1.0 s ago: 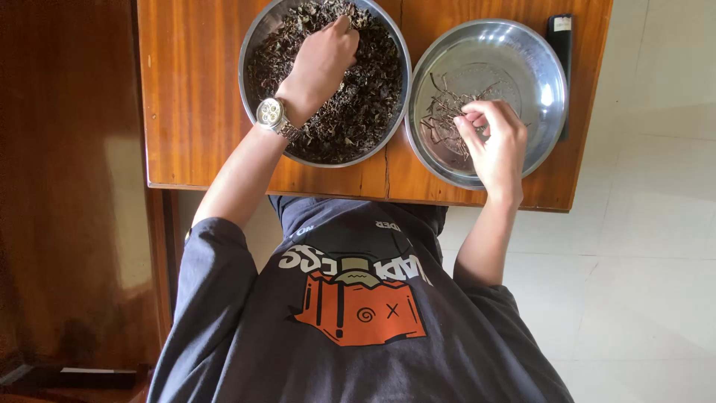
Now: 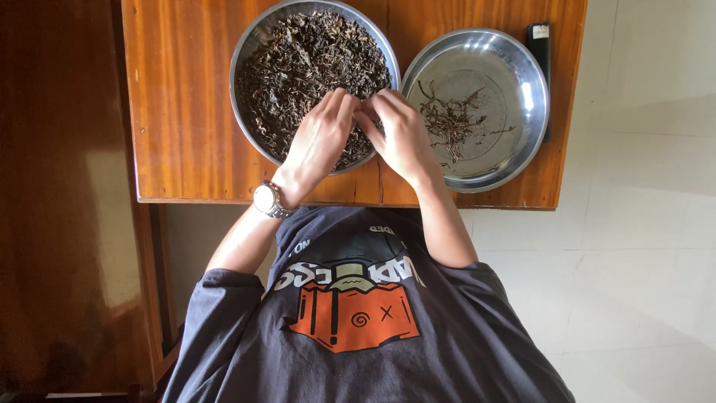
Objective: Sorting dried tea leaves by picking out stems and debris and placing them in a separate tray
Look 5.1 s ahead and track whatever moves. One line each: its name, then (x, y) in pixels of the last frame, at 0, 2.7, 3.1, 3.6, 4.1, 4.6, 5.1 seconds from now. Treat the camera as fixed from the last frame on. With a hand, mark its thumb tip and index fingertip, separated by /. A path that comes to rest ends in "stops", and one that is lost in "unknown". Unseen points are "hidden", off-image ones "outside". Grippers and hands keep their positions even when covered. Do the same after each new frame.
small dried tea stem: hidden hidden hidden hidden hidden (335, 62) (373, 109)
left hand: (345, 113)/(353, 112) (579, 187)/(584, 188) (302, 64)/(302, 62) (300, 67)/(311, 45) (287, 59)/(305, 55) (336, 68)/(328, 62) (372, 104)/(363, 105)
right hand: (358, 114)/(363, 112) (627, 397)/(602, 347) (464, 160)/(464, 159) (453, 149)/(450, 150) (437, 134)/(437, 136) (410, 126)/(417, 124) (370, 115)/(380, 107)

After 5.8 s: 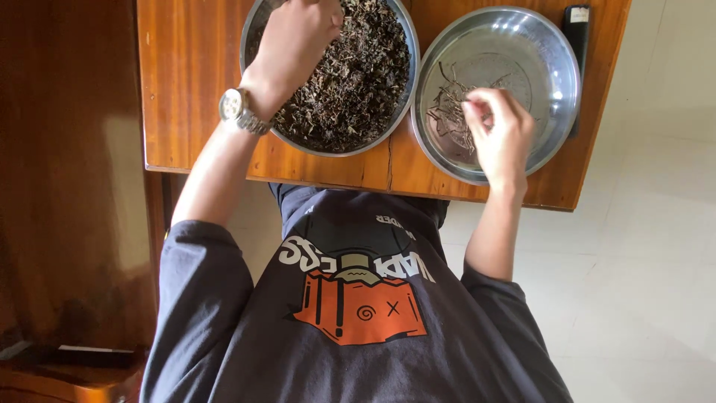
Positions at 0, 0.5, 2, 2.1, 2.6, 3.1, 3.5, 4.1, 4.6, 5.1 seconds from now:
left hand: (339, 25)/(335, 27) (350, 22)/(351, 11) (354, 25)/(356, 14) (345, 31)/(354, 19) (383, 76)/(378, 65) (386, 91)/(400, 76) (296, 38)/(311, 38) (335, 45)/(322, 41) (339, 66)/(334, 64) (356, 71)/(350, 69)
right hand: (467, 100)/(470, 96) (451, 102)/(451, 100) (398, 89)/(399, 84) (392, 86)/(393, 81) (385, 76)/(389, 77) (461, 97)/(464, 104) (474, 103)/(480, 104) (435, 81)/(443, 71) (344, 77)/(347, 59) (354, 70)/(348, 67)

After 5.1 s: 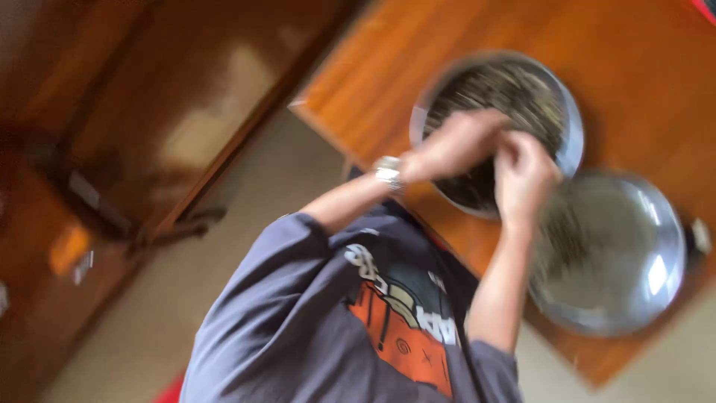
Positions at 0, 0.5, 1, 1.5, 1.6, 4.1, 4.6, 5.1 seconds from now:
left hand: (503, 144)/(499, 140) (513, 134)/(504, 134) (522, 134)/(512, 133) (510, 133)/(536, 123) (511, 137)/(536, 129) (524, 158)/(524, 152) (522, 160)/(525, 156) (523, 165)/(524, 161)
right hand: (502, 143)/(502, 138) (515, 139)/(515, 138) (547, 152)/(541, 155) (595, 225)/(599, 224) (579, 203)/(583, 202) unknown

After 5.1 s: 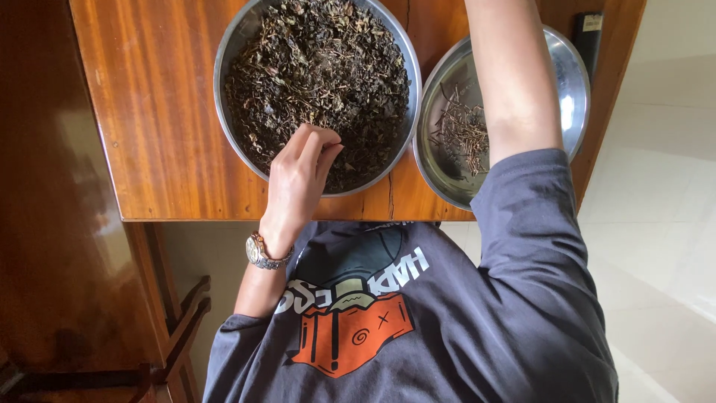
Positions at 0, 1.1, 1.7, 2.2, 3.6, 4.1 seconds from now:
thin dark tea stem: (340, 142) (332, 141) (403, 170) (474, 157) hidden hidden
thin pale tea stem: hidden hidden hidden hidden (356, 150) (377, 145)
left hand: (340, 144)/(336, 142) (328, 144)/(331, 143) (396, 180)/(397, 181) (328, 87)/(337, 89) (350, 158)/(351, 156) (320, 136)/(326, 135)

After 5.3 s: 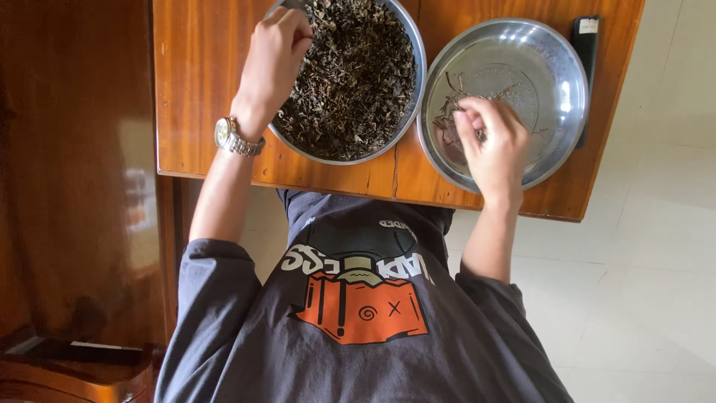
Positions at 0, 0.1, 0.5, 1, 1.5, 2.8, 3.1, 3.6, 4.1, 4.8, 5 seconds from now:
dried tea leaf with stem: hidden (317, 42) (349, 70) (349, 77) (349, 82) hidden hidden hidden hidden hidden hidden
light brown tea stem: hidden hidden hidden hidden hidden hidden hidden hidden (328, 50) (358, 81) (362, 86)
left hand: (307, 40)/(306, 40) (312, 44)/(313, 43) (339, 73)/(342, 66) (343, 84)/(346, 75) (348, 90)/(345, 76) (259, 13)/(279, 8) (280, 23)/(287, 20) (282, 25)/(300, 22) (322, 53)/(321, 53) (334, 80)/(343, 83) (341, 81)/(348, 88)
right hand: (460, 111)/(463, 105) (440, 105)/(442, 98) (357, 81)/(364, 61) (354, 80)/(358, 72) (354, 91)/(353, 80) (480, 110)/(485, 107) (487, 117)/(489, 111) (474, 111)/(477, 109) (385, 94)/(391, 83) (368, 87)/(367, 91) (370, 90)/(368, 94)

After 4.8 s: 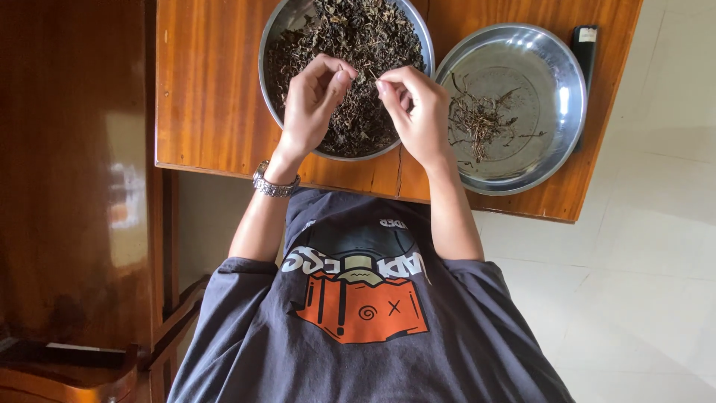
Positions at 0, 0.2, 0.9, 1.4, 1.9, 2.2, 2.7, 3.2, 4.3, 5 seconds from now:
light brown tea stem: (370, 76) (375, 80) (494, 130) hidden hidden hidden hidden hidden hidden hidden
left hand: (348, 73)/(355, 77) (355, 75)/(360, 82) (463, 138)/(464, 136) (414, 101)/(424, 104) (279, 7)/outside (297, 14)/(306, 20) (277, 22)/(300, 22) (291, 16)/(301, 22) (386, 106)/(390, 105) (301, 35)/(314, 31)
right hand: (380, 82)/(378, 87) (383, 85)/(381, 89) (498, 128)/(500, 129) (491, 126)/(496, 128) (491, 129)/(493, 129) (487, 131)/(491, 129) (481, 127)/(485, 125) (477, 128)/(482, 126) (400, 106)/(401, 108) (490, 127)/(493, 122)

